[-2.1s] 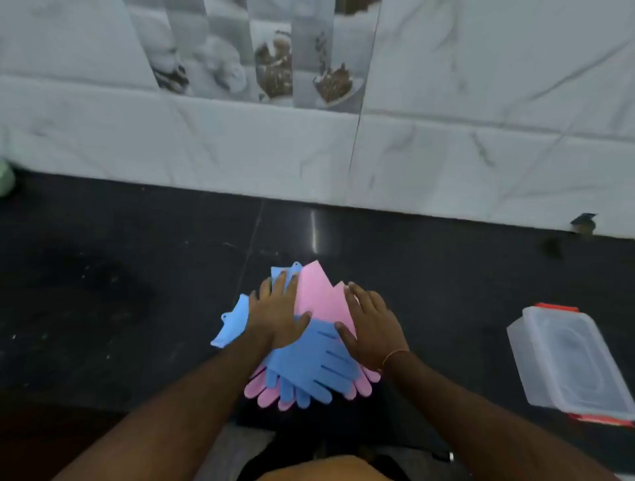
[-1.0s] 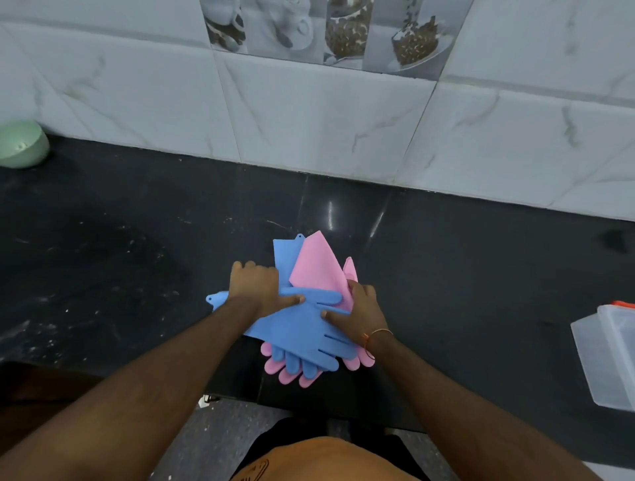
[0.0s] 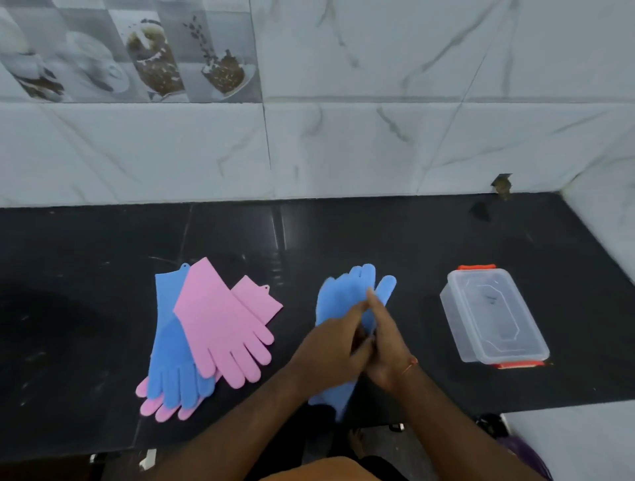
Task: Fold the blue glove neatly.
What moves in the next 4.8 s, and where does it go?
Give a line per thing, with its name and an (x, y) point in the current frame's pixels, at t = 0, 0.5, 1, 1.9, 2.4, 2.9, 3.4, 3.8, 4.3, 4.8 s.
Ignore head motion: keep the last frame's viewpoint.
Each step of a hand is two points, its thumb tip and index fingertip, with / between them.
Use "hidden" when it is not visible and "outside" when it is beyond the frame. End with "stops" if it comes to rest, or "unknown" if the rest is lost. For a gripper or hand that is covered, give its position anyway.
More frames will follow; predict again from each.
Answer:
blue silicone glove: (342, 307) (398, 337) (394, 336) (331, 334) (332, 341) stops
blue silicone glove: (173, 337) (173, 337) (173, 337) (173, 337) (173, 337) (173, 337) (177, 344) (169, 348) (115, 315) (274, 287)
left hand: (372, 335)/(372, 301) (384, 346)/(375, 301) (386, 353)/(371, 297) (312, 305)/(309, 301) (317, 320)/(306, 310) (304, 307)/(295, 293) (164, 335)/(145, 321) (157, 340)/(157, 346) (125, 268)/(132, 270) (259, 241)/(266, 232)
right hand: (363, 290)/(338, 302) (401, 323)/(404, 314) (394, 325)/(402, 304) (345, 321)/(347, 301) (350, 346)/(360, 317) (342, 341)/(346, 311) (203, 379)/(197, 358) (177, 390)/(187, 379) (141, 315)/(129, 279) (272, 264)/(267, 258)

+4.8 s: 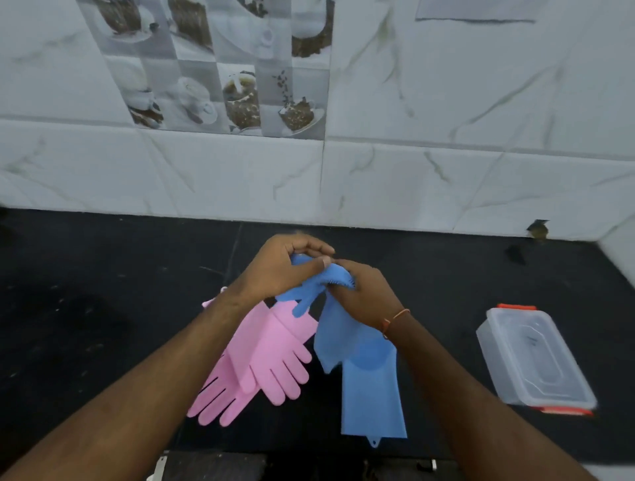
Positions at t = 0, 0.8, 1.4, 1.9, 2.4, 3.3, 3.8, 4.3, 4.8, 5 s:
blue silicone glove: (332, 303) (445, 349) (443, 370) (440, 368) (440, 368) (442, 378) (428, 356) (372, 356) (366, 355) (361, 359)
left hand: (326, 259)/(331, 252) (408, 273)/(419, 296) (392, 357)/(386, 325) (394, 357)/(386, 324) (394, 356)/(386, 324) (471, 334)/(448, 330) (428, 314)/(420, 322) (341, 325)/(337, 334) (338, 325)/(334, 332) (336, 327)/(332, 336)
right hand: (331, 282)/(326, 276) (441, 339)/(441, 344) (440, 360)/(467, 330) (425, 362)/(432, 331) (423, 361)/(428, 331) (464, 418)/(481, 397) (439, 407)/(433, 382) (377, 427)/(366, 389) (364, 425)/(352, 393) (368, 383)/(370, 373)

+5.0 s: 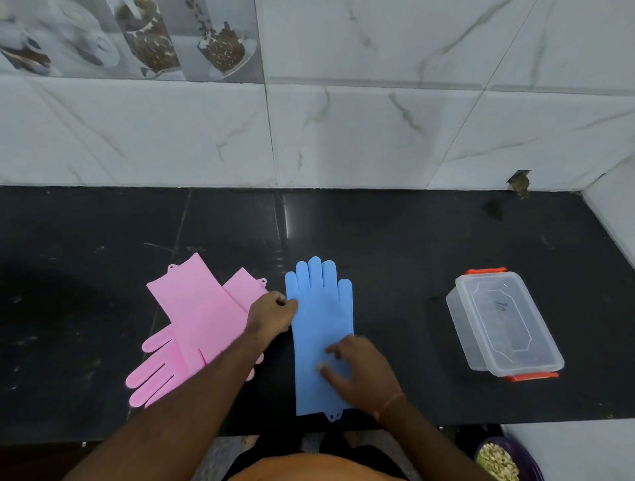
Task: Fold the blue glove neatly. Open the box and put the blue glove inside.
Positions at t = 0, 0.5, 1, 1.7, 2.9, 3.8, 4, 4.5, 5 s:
blue silicone glove: (320, 332) (324, 337) (327, 335) (326, 337) (330, 345) (326, 315) (331, 314) (315, 305) (315, 305)
left hand: (291, 302)/(288, 311) (293, 303)/(296, 316) (295, 304)/(298, 315) (302, 327)/(293, 334) (304, 383)/(309, 378) (302, 319)/(295, 320) (318, 317)/(307, 302) (437, 283)/(437, 257) (470, 284)/(469, 290)
right hand: (319, 363)/(325, 350) (353, 305)/(355, 312) (349, 300)/(357, 308) (350, 326)/(359, 332) (359, 372)/(355, 368) (351, 322)/(359, 320) (374, 329)/(381, 328) (485, 383)/(477, 395) (543, 366)/(531, 378)

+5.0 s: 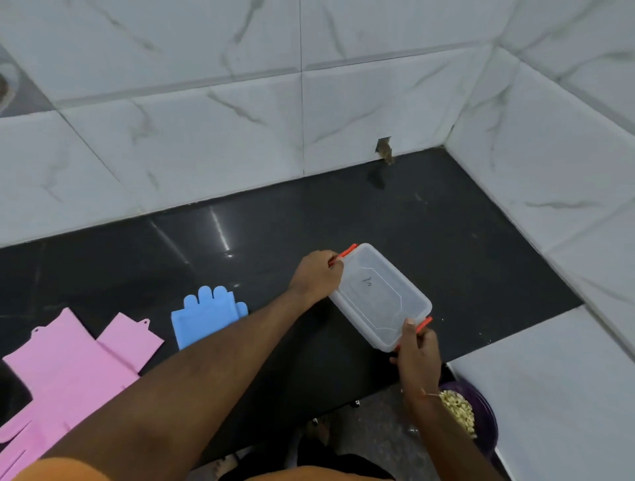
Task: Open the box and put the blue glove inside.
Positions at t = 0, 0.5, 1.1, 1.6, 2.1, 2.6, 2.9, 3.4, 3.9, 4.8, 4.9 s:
blue silicone glove: (206, 317) (206, 317) (206, 317) (206, 317) (206, 317) (206, 317) (221, 331) (219, 338) (193, 330) (261, 281) (279, 289)
clear plastic box with red latches: (375, 300) (306, 304) (288, 309) (283, 312) (288, 314) stops
clear plastic lid: (381, 295) (305, 300) (288, 305) (282, 306) (270, 285) (302, 236) (301, 231) stops
left hand: (340, 261)/(343, 266) (252, 290)/(254, 309) (249, 318)/(221, 283) (275, 340)/(244, 280) (276, 341)/(248, 287) (267, 349)/(225, 282) (226, 343)/(193, 302) (201, 349)/(166, 335) (176, 333)/(173, 320) (228, 294)/(223, 279) (245, 301)/(223, 286)
right hand: (411, 319)/(406, 333) (359, 278)/(346, 295) (307, 285)/(319, 249) (301, 347)/(265, 287) (293, 297)/(272, 279) (309, 217)/(297, 217) (301, 208)/(295, 210) (211, 306)/(237, 291) (195, 315)/(190, 299) (272, 291)/(278, 278) (291, 293)/(295, 281)

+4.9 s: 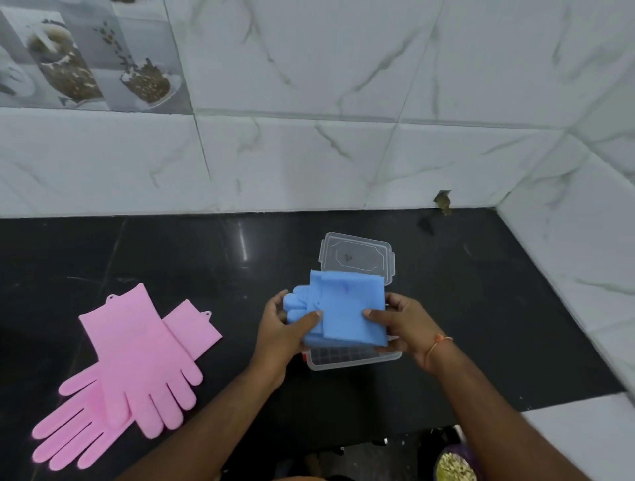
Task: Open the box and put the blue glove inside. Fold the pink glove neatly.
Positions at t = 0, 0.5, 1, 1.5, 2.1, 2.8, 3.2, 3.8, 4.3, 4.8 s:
blue silicone glove: (342, 309) (353, 325) (349, 333) (340, 331) (342, 327) (391, 318) stops
pink silicone glove: (138, 357) (138, 357) (138, 357) (138, 357) (138, 357) (143, 357) (135, 359) (182, 339) (278, 353) (315, 355)
clear plastic box with red latches: (351, 350) (351, 350) (351, 350) (351, 350) (351, 350) (351, 350) (351, 350) (363, 319) (408, 315) (408, 315)
left hand: (321, 314)/(298, 295) (338, 335)/(316, 317) (329, 337)/(343, 315) (331, 340)/(331, 325) (333, 322)/(340, 311) (147, 376)/(162, 350) (150, 380)/(176, 337) (205, 306)/(207, 297) (286, 301)/(298, 306) (303, 361)/(309, 327)
right hand: (364, 316)/(365, 305) (374, 323)/(388, 310) (360, 333)/(347, 311) (348, 346)/(338, 316) (348, 307)/(345, 300) (173, 376)/(194, 359) (165, 363)/(161, 360) (286, 307)/(296, 303) (290, 306)/(287, 312) (322, 339)/(318, 320)

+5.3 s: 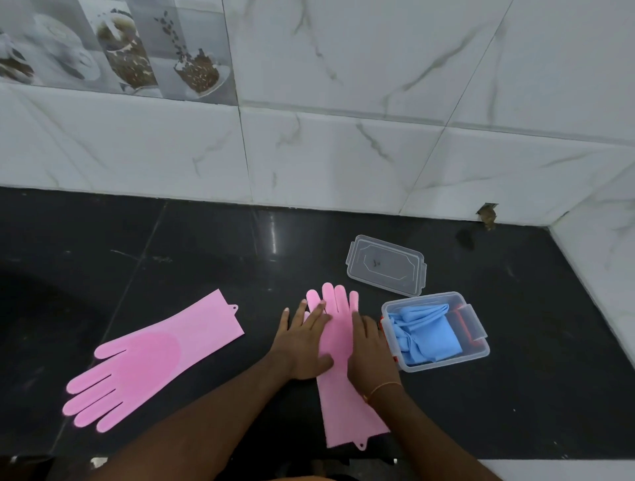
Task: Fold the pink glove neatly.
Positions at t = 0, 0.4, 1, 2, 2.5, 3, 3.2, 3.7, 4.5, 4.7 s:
pink silicone glove: (340, 362) (335, 354) (340, 347) (340, 347) (340, 347) (340, 347) (340, 347) (340, 347) (339, 347) (338, 355)
pink silicone glove: (156, 357) (156, 357) (168, 353) (171, 351) (240, 334) (226, 351) (229, 351) (233, 344) (240, 338) (240, 338)
left hand: (332, 356)/(330, 310) (314, 329)/(318, 295) (189, 336)/(175, 297) (133, 392)/(153, 372) (214, 305)/(229, 302) (198, 327)/(208, 331) (222, 331)/(236, 311) (257, 349)/(259, 304) (273, 332)/(275, 296) (317, 326)/(323, 307)
right hand: (344, 346)/(354, 314) (330, 366)/(339, 330) (285, 358)/(285, 332) (222, 332)/(221, 327) (275, 347)/(278, 353) (306, 292)/(320, 276) (274, 334)/(286, 342) (261, 340)/(267, 350) (295, 355)/(304, 354) (326, 374)/(340, 359)

